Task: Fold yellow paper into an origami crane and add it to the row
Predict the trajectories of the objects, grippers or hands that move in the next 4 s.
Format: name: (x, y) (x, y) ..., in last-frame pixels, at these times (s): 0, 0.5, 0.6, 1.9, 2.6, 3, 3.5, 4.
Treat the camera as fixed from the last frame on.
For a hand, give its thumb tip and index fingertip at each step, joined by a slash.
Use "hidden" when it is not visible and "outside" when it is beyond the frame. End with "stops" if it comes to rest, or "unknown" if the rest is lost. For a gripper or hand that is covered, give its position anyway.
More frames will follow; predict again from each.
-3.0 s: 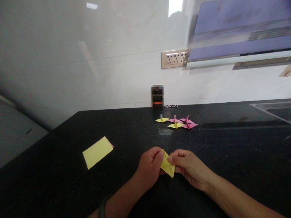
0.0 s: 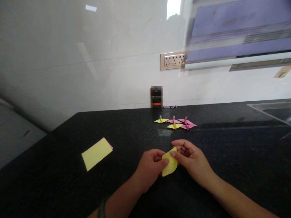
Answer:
folded yellow origami paper: (170, 163) (172, 165) (173, 163) (172, 163) (173, 167) (176, 169) (178, 171) (171, 160)
left hand: (171, 160)/(170, 159) (170, 156)/(171, 162) (168, 153)/(172, 161) (169, 154)/(170, 160) (170, 156)/(171, 162) (173, 158)/(173, 162) (175, 163)/(175, 167) (169, 155)/(167, 156)
right hand: (171, 152)/(172, 145) (171, 154)/(170, 158) (172, 152)/(169, 155) (172, 154)/(164, 158) (171, 154)/(170, 160) (171, 156)/(172, 160) (176, 147)/(177, 163) (171, 154)/(171, 160)

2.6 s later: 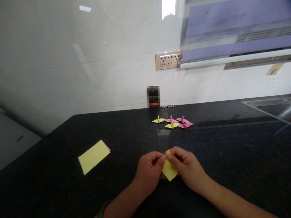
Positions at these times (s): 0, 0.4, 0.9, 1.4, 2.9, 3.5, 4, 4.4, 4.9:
folded yellow origami paper: (170, 167) (172, 169) (174, 171) (167, 161) (164, 161) (165, 164) (166, 166) (165, 167) (162, 164)
left hand: (166, 156)/(168, 162) (170, 159)/(169, 162) (171, 164)/(171, 168) (165, 156)/(164, 157) (162, 155)/(164, 158) (162, 155)/(166, 160) (165, 160)/(165, 157) (162, 154)/(164, 160) (158, 151)/(160, 156)
right hand: (167, 154)/(166, 160) (167, 157)/(169, 161) (172, 147)/(173, 164) (168, 155)/(167, 161) (167, 152)/(166, 158) (164, 155)/(165, 160) (165, 156)/(166, 163) (163, 158)/(164, 164) (163, 160)/(168, 168)

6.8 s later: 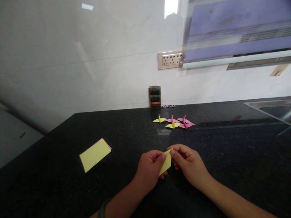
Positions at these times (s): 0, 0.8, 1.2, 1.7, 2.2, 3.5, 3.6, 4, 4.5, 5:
folded yellow origami paper: (166, 162) (167, 163) (168, 160) (171, 161) (171, 159) (168, 159) (167, 160) (168, 155) (171, 152) (169, 148)
left hand: (167, 154)/(169, 160) (168, 154)/(169, 161) (170, 157)/(170, 159) (171, 157)/(169, 164) (170, 157)/(168, 163) (165, 161)/(169, 169) (165, 160)/(168, 168) (166, 154)/(169, 158) (173, 166)/(175, 162) (167, 156)/(169, 161)
right hand: (170, 151)/(168, 151) (168, 153)/(167, 155) (169, 151)/(169, 154) (168, 153)/(168, 156) (179, 142)/(167, 150) (171, 158)/(170, 163) (172, 155)/(171, 164) (170, 153)/(170, 156) (172, 148)/(170, 151) (171, 150)/(175, 154)

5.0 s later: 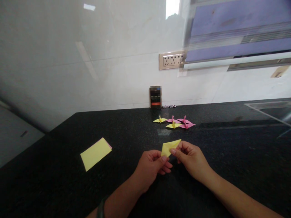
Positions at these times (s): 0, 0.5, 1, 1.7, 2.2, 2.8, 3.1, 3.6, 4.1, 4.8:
folded yellow origami paper: (170, 148) (173, 159) (172, 163) (167, 154) stops
left hand: (168, 155)/(170, 161) (166, 157)/(172, 158) (160, 152)/(164, 143) (173, 159)/(172, 158) (169, 159)/(176, 162) (169, 156)/(173, 156) (168, 154)/(173, 155) (167, 154)/(172, 155) stops
right hand: (172, 150)/(176, 154) (173, 151)/(171, 156) (171, 156)/(170, 150) (170, 156)/(169, 143) (174, 156)/(168, 144) (172, 152)/(168, 148) (173, 151)/(168, 149) stops

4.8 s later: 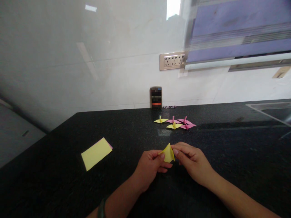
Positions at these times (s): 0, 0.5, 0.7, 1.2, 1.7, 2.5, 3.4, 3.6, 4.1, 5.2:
left hand: (167, 153)/(172, 155) (168, 156)/(172, 156) (168, 156)/(173, 156) (171, 160)/(172, 152) (167, 155)/(171, 161) (168, 157)/(171, 163) (171, 159)/(171, 164) (170, 159)/(171, 164) (167, 155)/(169, 162) (169, 156)/(171, 156)
right hand: (174, 151)/(166, 149) (176, 151)/(170, 148) (178, 151)/(175, 151) (173, 153)/(171, 156) (171, 156)/(166, 156) (173, 153)/(175, 152) (171, 154)/(169, 163) (173, 151)/(170, 165) (169, 159)/(162, 156) (170, 157)/(175, 144)

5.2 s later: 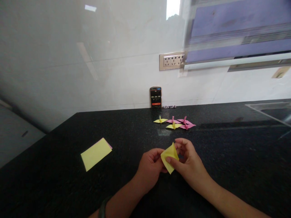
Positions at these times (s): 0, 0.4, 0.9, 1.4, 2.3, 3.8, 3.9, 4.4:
folded yellow origami paper: (170, 157) (169, 157) (173, 157) (172, 162) (165, 153) (167, 159) stops
left hand: (169, 156)/(171, 156) (169, 155)/(170, 154) (166, 151)/(173, 158) (170, 157)/(174, 159) (161, 149)/(165, 153) (170, 158)/(173, 159) (170, 158)/(172, 161) (167, 155)/(169, 160)
right hand: (170, 157)/(175, 144) (166, 161)/(166, 155) (169, 153)/(169, 157) (171, 156)/(173, 165) (166, 169)/(165, 159) (172, 156)/(166, 156) (171, 158)/(166, 154) (169, 151)/(168, 156)

